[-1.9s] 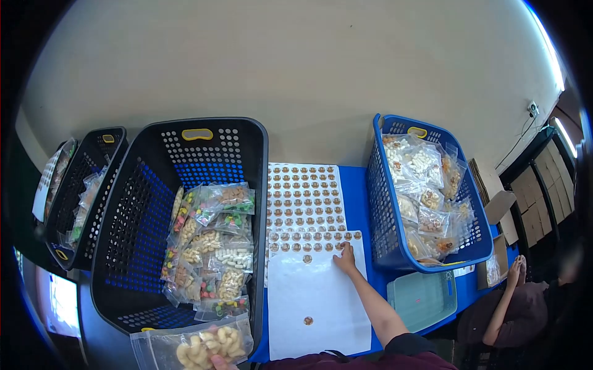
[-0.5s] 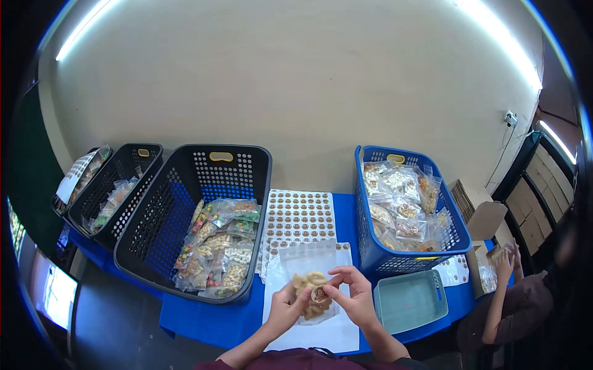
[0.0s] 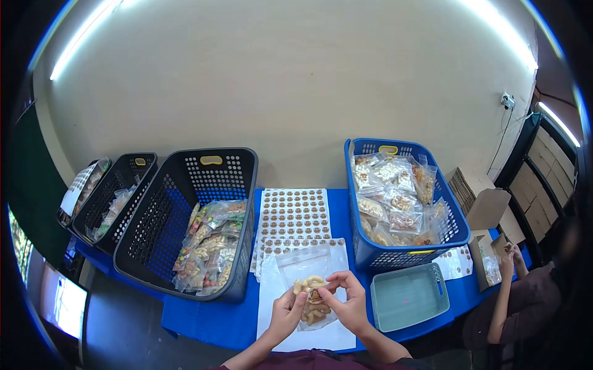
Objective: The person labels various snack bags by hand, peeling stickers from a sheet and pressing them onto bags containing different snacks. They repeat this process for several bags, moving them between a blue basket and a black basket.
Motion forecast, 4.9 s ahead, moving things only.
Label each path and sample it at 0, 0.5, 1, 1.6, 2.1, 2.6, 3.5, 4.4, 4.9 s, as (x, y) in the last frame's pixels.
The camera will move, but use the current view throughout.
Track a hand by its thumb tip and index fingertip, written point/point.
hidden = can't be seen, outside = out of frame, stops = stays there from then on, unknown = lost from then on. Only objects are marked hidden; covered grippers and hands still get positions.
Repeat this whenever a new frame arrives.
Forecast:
clear zip bag of pale curved snacks: (309, 293) (370, 278) (396, 288) (404, 297) (398, 299) (410, 303) (394, 292) (402, 292) (394, 299)
round brown label sticker: (314, 296) (373, 289) (398, 293) (404, 300) (415, 309) (412, 308) (395, 296) (400, 293) (395, 300)
left hand: (304, 294)/(309, 286) (370, 286)/(367, 279) (395, 292)/(393, 286) (398, 299)/(397, 298) (394, 300)/(393, 300) (401, 305)/(400, 306) (395, 298)/(390, 296) (402, 298)/(397, 291) (394, 300)/(391, 295)
right hand: (321, 291)/(328, 282) (379, 283)/(397, 268) (404, 294)/(405, 282) (410, 303)/(409, 300) (421, 308)/(422, 305) (419, 308)/(425, 296) (400, 297)/(398, 291) (404, 290)/(401, 286) (398, 305)/(393, 293)

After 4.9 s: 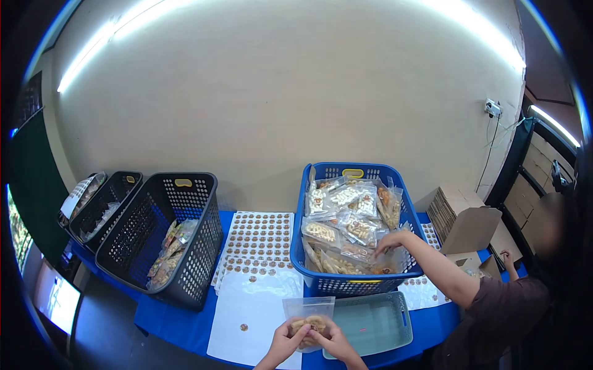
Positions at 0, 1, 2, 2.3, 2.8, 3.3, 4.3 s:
clear zip bag of pale curved snacks: (309, 326) (311, 330) (325, 324) (336, 323) (337, 330) (306, 343) (260, 350)
round brown label sticker: (309, 327) (312, 332) (325, 326) (334, 325) (337, 332) hidden hidden
left hand: (307, 327)/(308, 321) (309, 336)/(308, 325) (322, 322)/(322, 317) (331, 325)/(331, 317) (324, 318)/(325, 313) (304, 328)/(304, 327) (260, 336)/(257, 334)
right hand: (311, 332)/(311, 319) (318, 332)/(312, 324) (324, 332)/(326, 316) (336, 326)/(337, 314) (338, 332)/(336, 323) (329, 340)/(333, 328) (277, 363)/(286, 366)

